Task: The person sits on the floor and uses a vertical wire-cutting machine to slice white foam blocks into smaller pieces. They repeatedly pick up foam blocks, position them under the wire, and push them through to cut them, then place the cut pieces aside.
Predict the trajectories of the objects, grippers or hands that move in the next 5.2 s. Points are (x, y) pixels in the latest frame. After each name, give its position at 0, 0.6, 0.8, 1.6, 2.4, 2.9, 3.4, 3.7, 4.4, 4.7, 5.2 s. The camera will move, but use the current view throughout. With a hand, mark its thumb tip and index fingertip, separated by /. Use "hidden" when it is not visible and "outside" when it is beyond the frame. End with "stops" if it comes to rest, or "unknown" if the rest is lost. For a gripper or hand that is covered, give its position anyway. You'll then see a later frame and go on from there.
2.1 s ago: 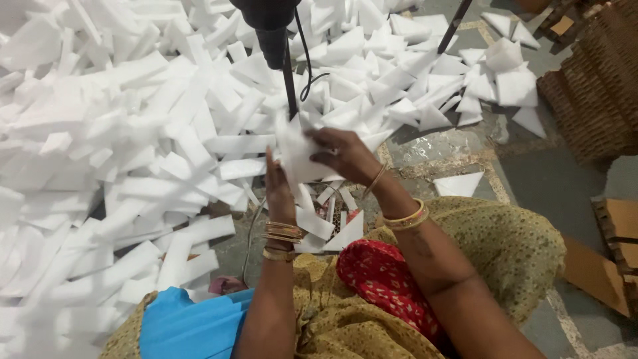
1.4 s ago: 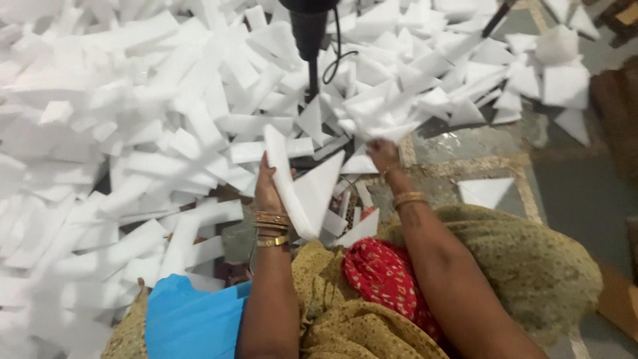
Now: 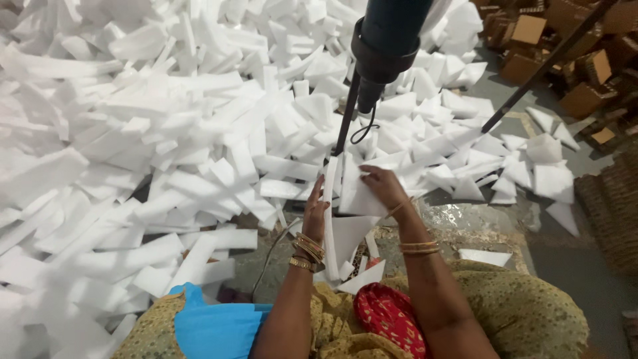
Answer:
white foam strip: (330, 219) (333, 223) (335, 223) (341, 210) (354, 206) (350, 229) (334, 225) (302, 225) hidden hidden hidden
white foam triangle: (351, 235) (355, 242) (355, 243) (363, 230) (382, 226) (373, 244) (355, 243) (318, 240) hidden hidden hidden
white foam triangle: (357, 193) (355, 199) (356, 201) (362, 190) (379, 178) (371, 200) (355, 203) (323, 204) hidden hidden hidden
white foam strip: (329, 255) (329, 255) (329, 255) (329, 255) (329, 255) (329, 255) (329, 255) (329, 255) (329, 255) (329, 255) (304, 250)
left hand: (326, 204)/(322, 176) (334, 205)/(330, 176) (334, 205)/(329, 177) (339, 186)/(335, 161) (342, 171)/(339, 144) (340, 200)/(336, 173) (332, 201)/(325, 177) (306, 203)/(289, 198) (20, 236)/(48, 231) (234, 217)/(232, 217) (301, 241)/(271, 243)
right hand: (363, 177)/(361, 168) (359, 185)/(355, 172) (357, 188)/(354, 174) (362, 173)/(357, 160) (376, 155)/(370, 139) (366, 181)/(358, 164) (351, 186)/(347, 170) (341, 193)/(337, 180) (340, 245)/(343, 236) (334, 268)/(340, 249) (323, 272)/(324, 257)

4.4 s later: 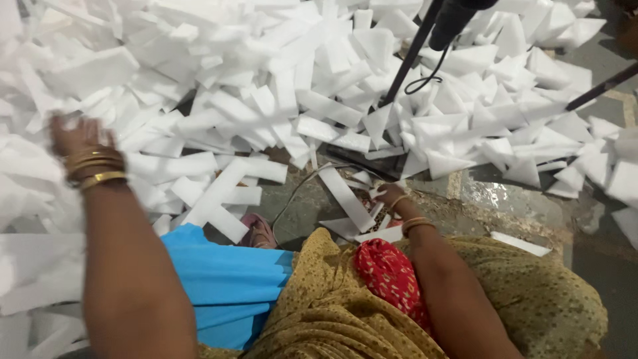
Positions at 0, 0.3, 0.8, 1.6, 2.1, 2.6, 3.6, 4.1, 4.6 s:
white foam strip: (346, 198) (346, 198) (353, 185) (354, 176) (352, 195) (387, 172) (386, 190) (421, 197) (419, 185)
white foam triangle: hidden hidden hidden hidden (415, 192) (425, 128) (388, 154) (389, 160) (393, 157)
left hand: (67, 116)/(93, 117) (269, 144)/(266, 144) (330, 184)/(300, 179) (340, 191)/(327, 160) (346, 205)/(336, 179) (347, 135)/(353, 111) (353, 131)/(355, 110) (362, 132)/(359, 108) (359, 128)/(363, 108)
right hand: (370, 198)/(374, 189) (357, 218)/(368, 201) (346, 219)/(350, 206) (456, 159)/(455, 158) (425, 195)/(429, 189) (429, 135)/(447, 108) (395, 155)/(395, 120) stops

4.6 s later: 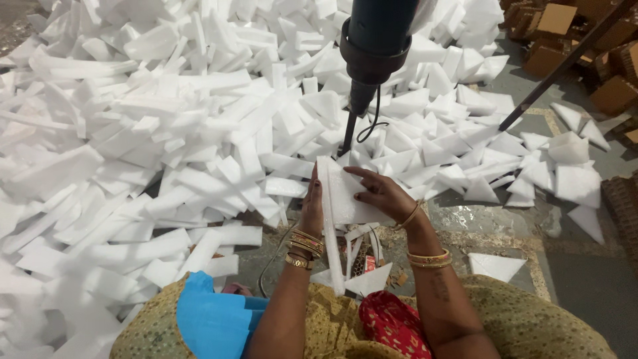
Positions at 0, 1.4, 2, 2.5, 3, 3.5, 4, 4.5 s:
white foam strip: (330, 225) (342, 227) (323, 221) (280, 218) (310, 221) (315, 224) (324, 209) (357, 214)
white foam triangle: (351, 200) (362, 199) (340, 197) (305, 224) (335, 234) (339, 236) (348, 223) (383, 235)
white foam triangle: hidden hidden hidden hidden (391, 192) (393, 195) (377, 167) (382, 185)
left hand: (317, 181)/(318, 164) (329, 180)/(327, 157) (318, 187)/(313, 166) (276, 199)/(276, 184) (309, 202)/(309, 182) (314, 203)/(309, 189) (323, 188)/(314, 168) (358, 193)/(345, 162)
right hand: (355, 198)/(347, 168) (367, 194)/(359, 164) (343, 192)/(337, 168) (331, 205)/(325, 200) (392, 218)/(389, 204) (398, 208)/(400, 200) (405, 152)/(399, 147) (390, 187)/(398, 161)

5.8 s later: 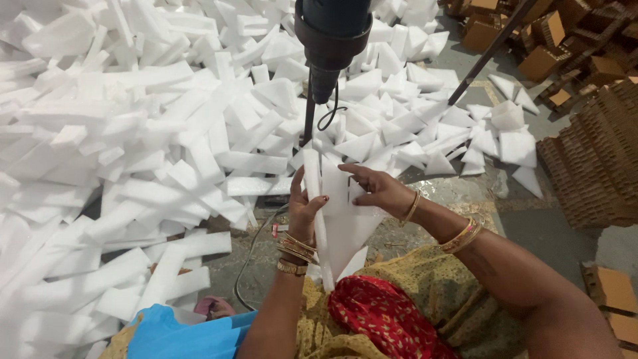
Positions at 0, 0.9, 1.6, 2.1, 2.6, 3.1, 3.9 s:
white foam strip: (319, 219) (309, 214) (290, 147) (305, 217) (306, 228) stops
white foam triangle: (349, 234) (341, 223) (329, 163) (337, 226) (338, 235) (343, 238) (344, 233)
white foam triangle: (337, 187) (324, 181) (307, 114) (317, 180) (320, 192) (326, 199) (321, 198)
left hand: (325, 199)/(304, 164) (309, 193)/(290, 160) (295, 117)/(292, 91) (305, 190)/(273, 158) (308, 202)/(274, 168) (316, 206)/(280, 168) (318, 214)/(282, 177)
right hand: (356, 201)/(340, 169) (350, 179)/(340, 168) (341, 109)/(331, 102) (341, 173)/(333, 161) (340, 183)/(331, 173) (344, 195)/(336, 184) (340, 194)/(337, 195)

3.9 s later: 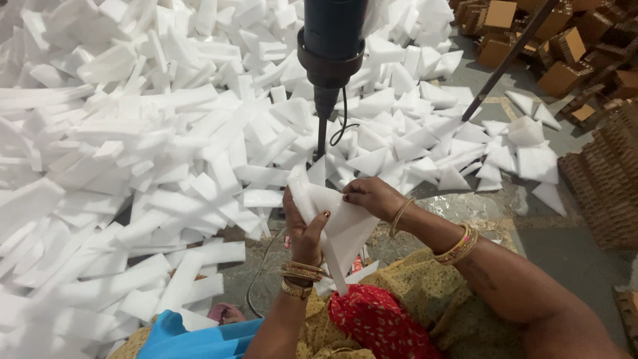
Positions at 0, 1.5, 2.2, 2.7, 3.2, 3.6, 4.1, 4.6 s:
white foam strip: (317, 229) (298, 224) (330, 232) (298, 221) (295, 228) (295, 234) (295, 232) (321, 230)
white foam triangle: (349, 234) (337, 229) (357, 236) (328, 225) (326, 235) (322, 241) (321, 240) (351, 242)
white foam triangle: (327, 200) (306, 196) (342, 201) (460, 177) (464, 197) stops
white foam triangle: hidden hidden hidden (391, 197) (391, 197) (396, 211) (402, 226) (354, 183)
left hand: (325, 216)/(292, 182) (298, 204)/(272, 181) (338, 214)/(309, 180) (301, 201)/(270, 186) (286, 197)/(276, 190) (286, 203)/(280, 197) (287, 199)/(283, 191) (308, 195)/(305, 178)
right hand: (345, 198)/(344, 200) (357, 197)/(356, 181) (353, 207)/(348, 192) (448, 190)/(447, 179) (401, 210)/(398, 205) (387, 214)/(385, 203) (393, 229)/(394, 223) (359, 170)/(351, 157)

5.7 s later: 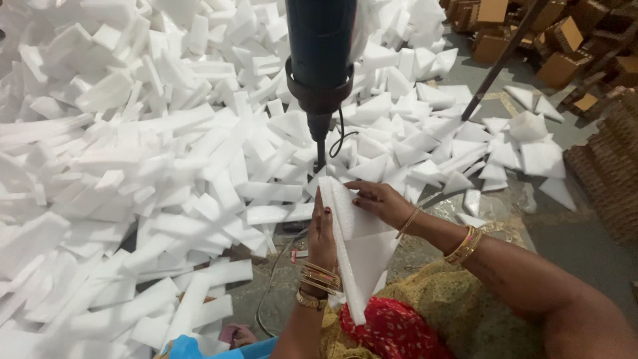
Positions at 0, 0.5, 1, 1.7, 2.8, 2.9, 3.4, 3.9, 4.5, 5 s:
white foam strip: (340, 249) (324, 193) (334, 235) (347, 258) (199, 236) (36, 225) hidden hidden hidden hidden
white foam triangle: (369, 259) (356, 206) (367, 247) (376, 266) (215, 261) (99, 239) hidden hidden hidden hidden
white foam triangle: (356, 214) (344, 161) (351, 196) (364, 224) (222, 213) (73, 203) hidden hidden hidden hidden
white foam strip: (186, 304) (186, 304) (186, 304) (186, 304) (186, 304) (186, 304) (186, 304) (186, 304) (214, 295) (287, 238)
left hand: (326, 210)/(321, 190) (326, 153)/(318, 132) (316, 193)/(314, 172) (332, 218)/(324, 192) (211, 242)/(212, 235) (25, 267)/(39, 258) outside (226, 290)/(193, 289) (223, 314)/(197, 306) (288, 237)/(274, 215)
right hand: (355, 202)/(344, 188) (345, 147)/(334, 138) (352, 186)/(340, 166) (357, 208)/(343, 185) (343, 223)/(337, 214) (356, 219)/(349, 208) (375, 219)/(369, 208) (410, 206)/(402, 195) (382, 210)/(385, 191) (383, 224)/(384, 214)

